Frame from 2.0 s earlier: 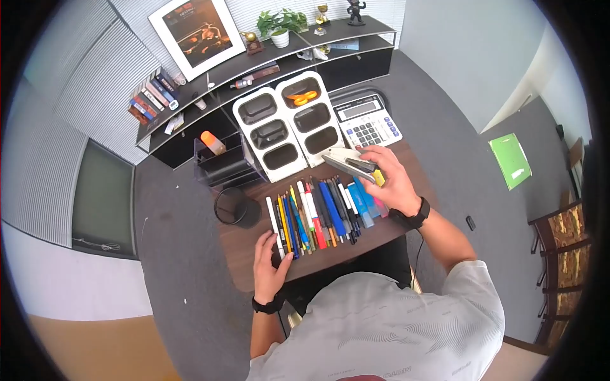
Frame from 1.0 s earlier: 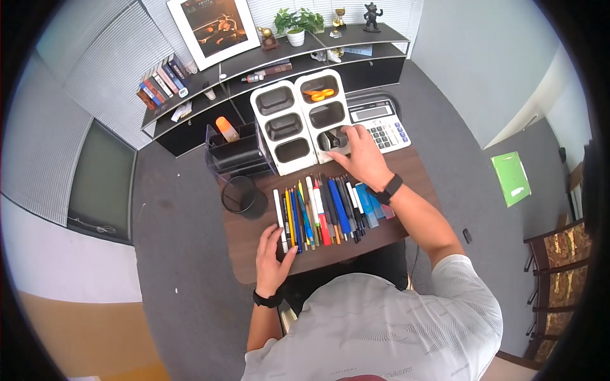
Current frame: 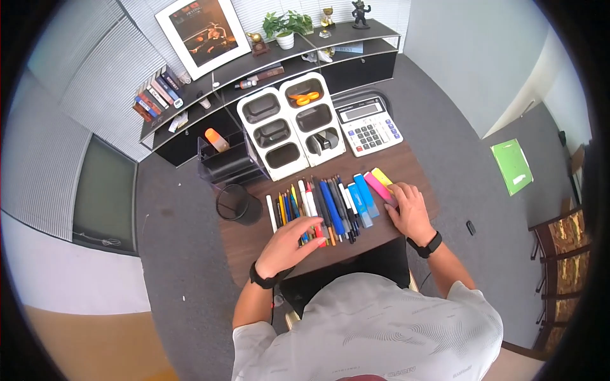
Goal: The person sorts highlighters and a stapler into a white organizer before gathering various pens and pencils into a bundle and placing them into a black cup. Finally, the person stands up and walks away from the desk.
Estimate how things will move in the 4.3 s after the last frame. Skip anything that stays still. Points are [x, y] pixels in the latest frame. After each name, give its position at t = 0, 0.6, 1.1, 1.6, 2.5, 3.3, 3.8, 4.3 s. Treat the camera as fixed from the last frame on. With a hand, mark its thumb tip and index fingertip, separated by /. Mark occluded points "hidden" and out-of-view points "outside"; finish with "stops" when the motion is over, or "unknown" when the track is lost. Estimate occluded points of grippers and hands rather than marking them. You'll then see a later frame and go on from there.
pink and yellow highlighters: [380, 185] [356, 186] [311, 208] [305, 207] [327, 128] [305, 123] stops
left hand: [322, 241]/[320, 222] [331, 221]/[324, 186] [316, 205]/[312, 194] [306, 195]/[297, 190] [288, 189]/[296, 183] [292, 189]/[301, 188] [304, 196]/[309, 198] [304, 196]/[309, 199]
right hand: [391, 206]/[391, 187] [369, 206]/[371, 190] [333, 223]/[331, 209] [326, 227]/[321, 209] [344, 141]/[341, 125] [362, 202]/[361, 178] [374, 217]/[373, 196] [389, 202]/[386, 190]

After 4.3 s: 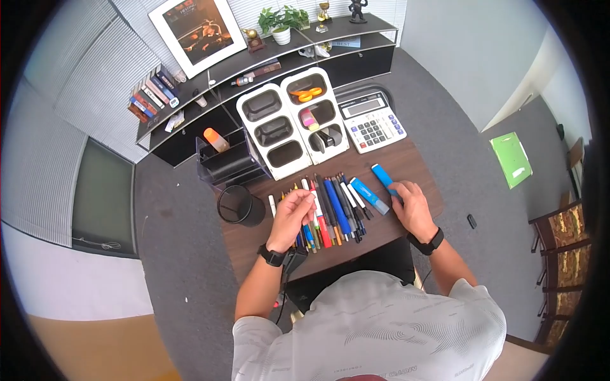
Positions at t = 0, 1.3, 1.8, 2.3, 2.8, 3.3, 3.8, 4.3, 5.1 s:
blue highlighters: [377, 189] [332, 124] [318, 116] stops
left hand: [309, 196]/[314, 199] outside outside [284, 239]/[276, 230] [295, 231]/[284, 214] [312, 237]/[296, 215] [325, 249]/[314, 220] [324, 248]/[319, 222] [329, 247]/[332, 237]
right hand: [395, 199]/[392, 187] [350, 134]/[346, 120] [323, 127]/[322, 109] [362, 198]/[360, 181] [359, 220]/[361, 194] [365, 214]/[365, 195] [344, 237]/[338, 213] [348, 223]/[341, 209] [352, 229]/[343, 217]

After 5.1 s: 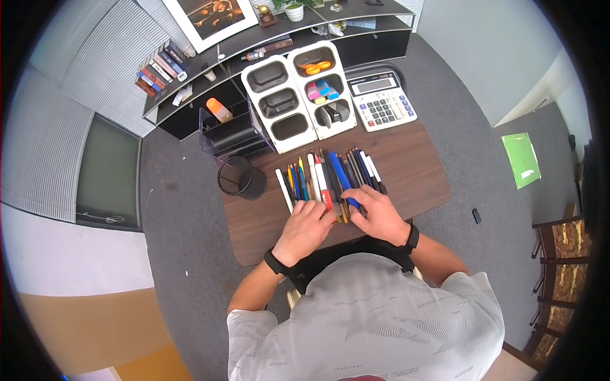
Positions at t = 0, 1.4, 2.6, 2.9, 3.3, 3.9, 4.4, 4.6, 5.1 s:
white marker with red cap: [323, 189] [331, 195] [325, 214] [315, 217] [299, 218] [230, 99] [228, 111] stops
thick blue marker: [342, 178] [336, 186] [311, 213] [304, 220] [286, 222] [234, 101] [230, 110] stops
left hand: [330, 225]/[333, 215] [334, 218]/[338, 209] [323, 212]/[320, 194] [314, 218]/[307, 198] [305, 216]/[293, 193] [288, 236]/[271, 217] [291, 236]/[280, 218] [294, 236]/[284, 218] [297, 236]/[286, 218]
right hand: [354, 208]/[345, 195] [347, 219]/[342, 197] [327, 222]/[318, 206] [317, 226]/[305, 215] [305, 225]/[292, 215] [230, 101]/[228, 88] [243, 115]/[238, 100] [318, 177]/[313, 166] [336, 198]/[335, 188]

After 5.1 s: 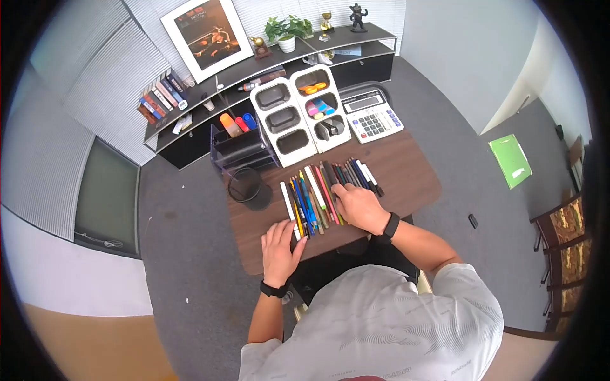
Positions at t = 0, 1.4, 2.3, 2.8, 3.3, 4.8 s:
thick dark grey marker: [333, 180] [251, 116] [246, 111] [250, 121] stops
right hand: [338, 201]/[337, 192] [246, 115]/[248, 112] [236, 107]/[245, 103] [257, 106]/[260, 103] [289, 98]/[290, 97] [344, 174]/[341, 170]

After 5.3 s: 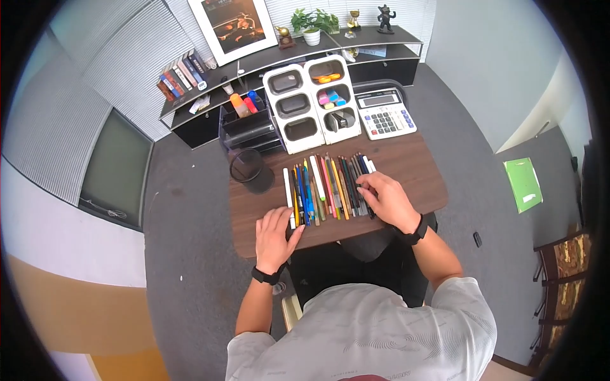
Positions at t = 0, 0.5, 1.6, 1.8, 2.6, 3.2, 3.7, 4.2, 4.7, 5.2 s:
pair of white markers with black caps: [370, 166] [370, 166] [373, 167] [372, 166] [377, 164] [303, 130] stops
light blue pen: [309, 198] [309, 198] [309, 198] [309, 198] [309, 198] [309, 198] [309, 198] [309, 198] [309, 198] [312, 178]
right hand: [363, 190]/[361, 182] [387, 187]/[386, 175] [383, 179]/[383, 169] [383, 179]/[383, 171] [384, 179]/[388, 169] [310, 138]/[314, 135] [328, 175]/[321, 167] [316, 215]/[305, 212] [319, 211]/[314, 207] [327, 205]/[318, 200]

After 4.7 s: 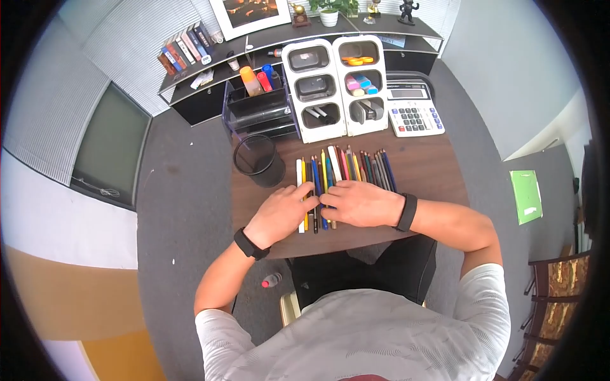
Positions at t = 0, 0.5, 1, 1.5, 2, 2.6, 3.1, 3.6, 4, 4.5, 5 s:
light blue pen: [330, 173] [333, 176] [333, 176] [335, 170] [331, 174] [327, 179] [255, 94] [238, 87] [240, 92] stops
black pen with silver end: [309, 181] [312, 183] [311, 182] [305, 173] [320, 181] [315, 182] [239, 92] [224, 89] [229, 95] stops
white marker with blue end: [300, 189] [300, 189] [300, 189] [300, 189] [300, 189] [300, 189] [300, 189] [300, 189] [300, 189] [298, 192] [313, 187]
left hand: [302, 211]/[312, 202] [300, 214]/[313, 204] [298, 209]/[306, 204] [301, 192]/[312, 173] [320, 188]/[324, 169] [318, 189]/[319, 175] [303, 201]/[299, 183] [296, 230]/[308, 210] [298, 233]/[310, 222] [305, 228]/[311, 222] [310, 193]/[312, 182]
right hand: [337, 216]/[331, 210] [348, 210]/[338, 203] [348, 209]/[335, 203] [347, 194]/[335, 182] [332, 189]/[318, 178] [320, 192]/[311, 177] [252, 87]/[251, 71] [225, 87]/[225, 77] [289, 120]/[282, 112] [350, 193]/[337, 191] [347, 176]/[341, 167]

